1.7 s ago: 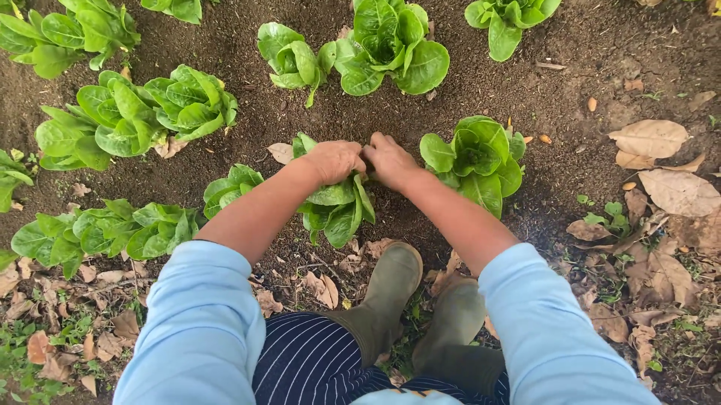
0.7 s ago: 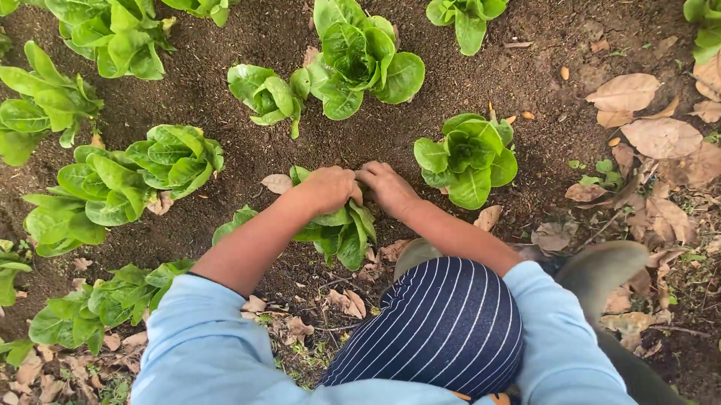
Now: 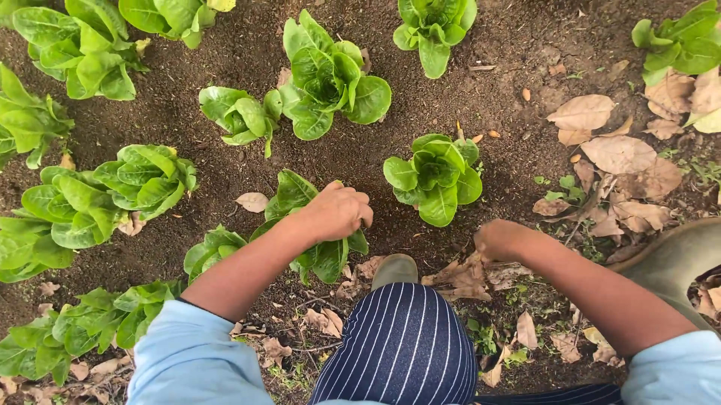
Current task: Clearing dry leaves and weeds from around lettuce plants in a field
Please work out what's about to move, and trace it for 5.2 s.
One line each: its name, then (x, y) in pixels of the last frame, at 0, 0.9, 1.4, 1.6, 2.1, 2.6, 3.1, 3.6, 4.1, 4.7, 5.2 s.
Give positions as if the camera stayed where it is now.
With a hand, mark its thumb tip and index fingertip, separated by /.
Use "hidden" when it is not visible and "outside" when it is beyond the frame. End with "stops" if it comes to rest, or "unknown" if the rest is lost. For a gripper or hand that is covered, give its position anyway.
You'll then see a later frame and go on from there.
pointed tan dry leaf: (581, 111) (581, 111) (581, 111) (581, 111) (646, 153) outside hidden hidden hidden hidden hidden
oval pinkish dry leaf: (618, 154) (618, 154) (618, 154) (618, 154) (664, 185) outside hidden hidden hidden hidden hidden
peach-colored dry leaf: (669, 94) (669, 94) (669, 94) (669, 94) (669, 94) outside outside stops
left hand: (361, 217)/(368, 232) (455, 271)/(468, 248) (551, 231)/(551, 218) (549, 133)/(545, 120) (666, 175)/(651, 144) outside (552, 51)/(558, 57) outside outside outside outside
right hand: (483, 257)/(483, 257) (552, 255)/(553, 256) (565, 92)/(571, 74) (592, 62)/(592, 56) (689, 146)/(688, 132) (690, 85)/(702, 61) outside outside outside outside outside

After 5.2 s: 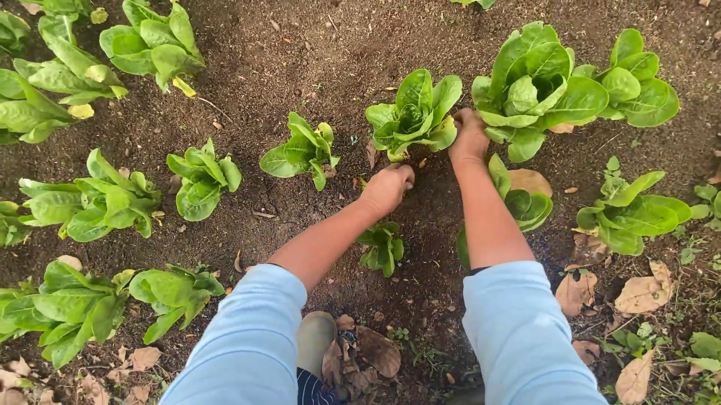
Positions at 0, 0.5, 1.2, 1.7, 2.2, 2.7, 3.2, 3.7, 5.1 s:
left hand: (412, 184)/(410, 183) (347, 170)/(345, 166) (369, 132)/(373, 130) (343, 174)/(341, 174) (355, 164)/(355, 160) (368, 131)/(362, 126) (350, 137)/(347, 135) (341, 149)/(342, 149) (423, 199)/(421, 194)
right hand: (452, 119)/(454, 115) (442, 154)/(449, 143) (410, 156)/(414, 155) (394, 171)/(396, 164) (375, 173)/(379, 166) (375, 173)/(378, 168) (398, 143)/(404, 129) (372, 158)/(369, 152) (436, 218)/(439, 211)

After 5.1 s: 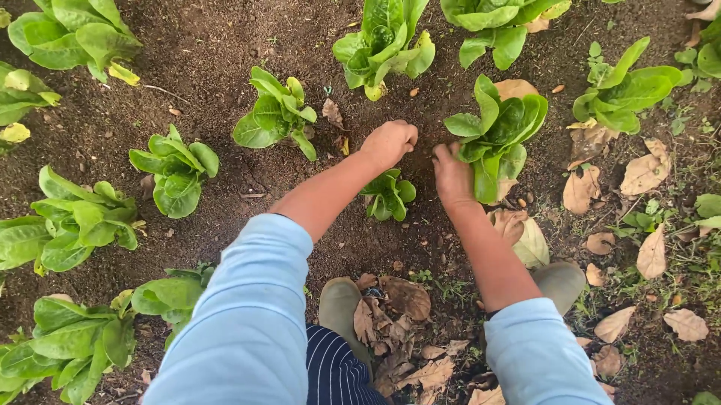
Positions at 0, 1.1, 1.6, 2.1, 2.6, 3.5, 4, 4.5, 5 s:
orange-brown oval dry leaf: (515, 89) (515, 89) (515, 89) (515, 89) (515, 89) (515, 89) (515, 89) (518, 114) (521, 139)
left hand: (413, 150)/(410, 145) (472, 224)/(474, 213) (491, 258)/(511, 244) (585, 139)/(580, 114) (571, 186)/(566, 178) (600, 189)/(607, 164) (621, 288)/(615, 285) (554, 118)/(563, 109) (487, 125)/(483, 113)
right hand: (433, 165)/(433, 156) (503, 209)/(508, 190) (587, 155)/(619, 161) (594, 195)/(600, 193) (647, 146)/(649, 144) (617, 146)/(617, 135) (674, 153)/(665, 170) (633, 148)/(634, 143) (664, 187)/(642, 180)

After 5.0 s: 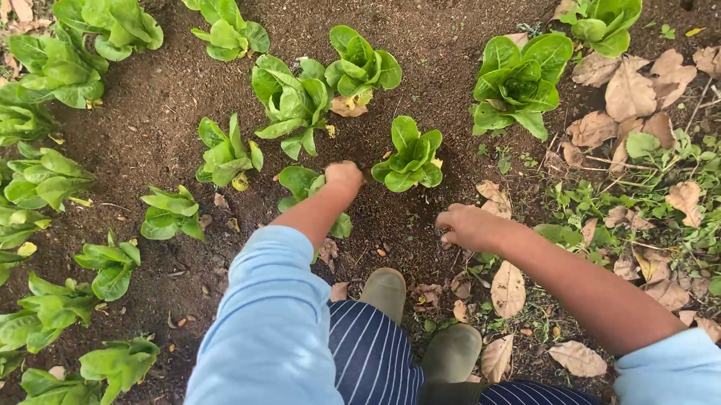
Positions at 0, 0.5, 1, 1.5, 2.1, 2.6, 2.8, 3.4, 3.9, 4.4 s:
orange-brown oval dry leaf: (360, 208) (364, 227) (393, 234) stops
crumpled tan dry leaf: (348, 107) (348, 107) (348, 107) hidden hidden (363, 118) (359, 116) (348, 109) (341, 121) (333, 122)
left hand: (350, 191)/(347, 181) (374, 225)/(371, 222) (362, 125)/(366, 113) (365, 80)/(354, 82) (349, 85)/(355, 77) (360, 131)/(350, 118) (370, 121)/(355, 114) (355, 119)/(354, 121) (352, 131)/(344, 133) (347, 131)/(337, 131)
right hand: (443, 237)/(434, 231) (462, 259)/(459, 259) (405, 109)/(408, 103) (366, 86)/(379, 65) (365, 110)/(365, 109) (395, 100)/(394, 100) (407, 87)/(407, 85) (372, 93)/(378, 94) (419, 62)/(417, 58) (383, 109)/(379, 113)

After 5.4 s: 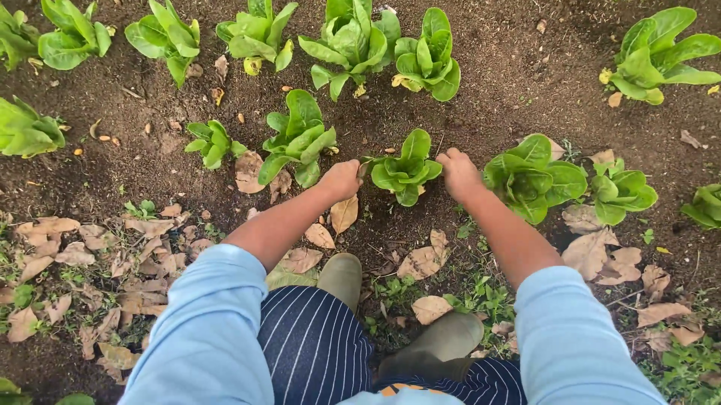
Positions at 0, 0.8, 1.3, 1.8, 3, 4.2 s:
orange-brown oval dry leaf: (344, 213) (344, 213) (344, 213) (344, 213) (305, 251) (299, 258)
left hand: (362, 180)/(355, 176) (360, 208)/(354, 205) (317, 193)/(313, 194) (303, 190)/(294, 193) (276, 235)/(288, 223) (278, 207)/(276, 205)
right hand: (444, 166)/(441, 166) (368, 222)/(370, 206) (352, 182)/(351, 178) (338, 163)/(340, 153) (304, 236)/(300, 235) (334, 238)/(327, 240)

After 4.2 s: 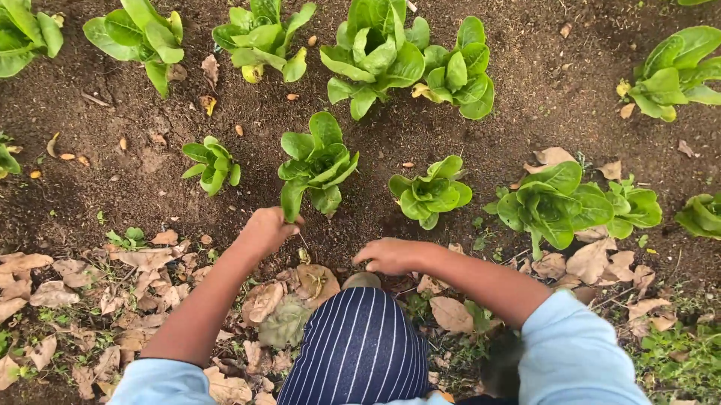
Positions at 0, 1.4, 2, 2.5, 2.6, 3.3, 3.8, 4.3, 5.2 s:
small green weed sprig: hidden hidden (509, 260) (541, 265) (562, 272) hidden hidden hidden hidden
broad beige dry leaf: hidden (614, 266) (614, 266) (614, 266) (614, 266) (614, 266) (614, 266) (593, 282) (569, 285)
left hand: (298, 237)/(294, 234) (450, 216)/(448, 211) (510, 269)/(509, 262) (544, 283)/(538, 271) (568, 298)/(559, 280) (581, 213)/(576, 198) (566, 200)/(563, 196) (562, 258)/(559, 254) (598, 329)/(612, 331)
right hand: (365, 272)/(355, 270) (493, 254)/(491, 250) (582, 208)/(576, 195) (566, 236)/(563, 233) (584, 277)/(581, 273) (630, 254)/(622, 248) (621, 231)/(625, 223) (578, 240)/(579, 221) (636, 228)/(639, 222)

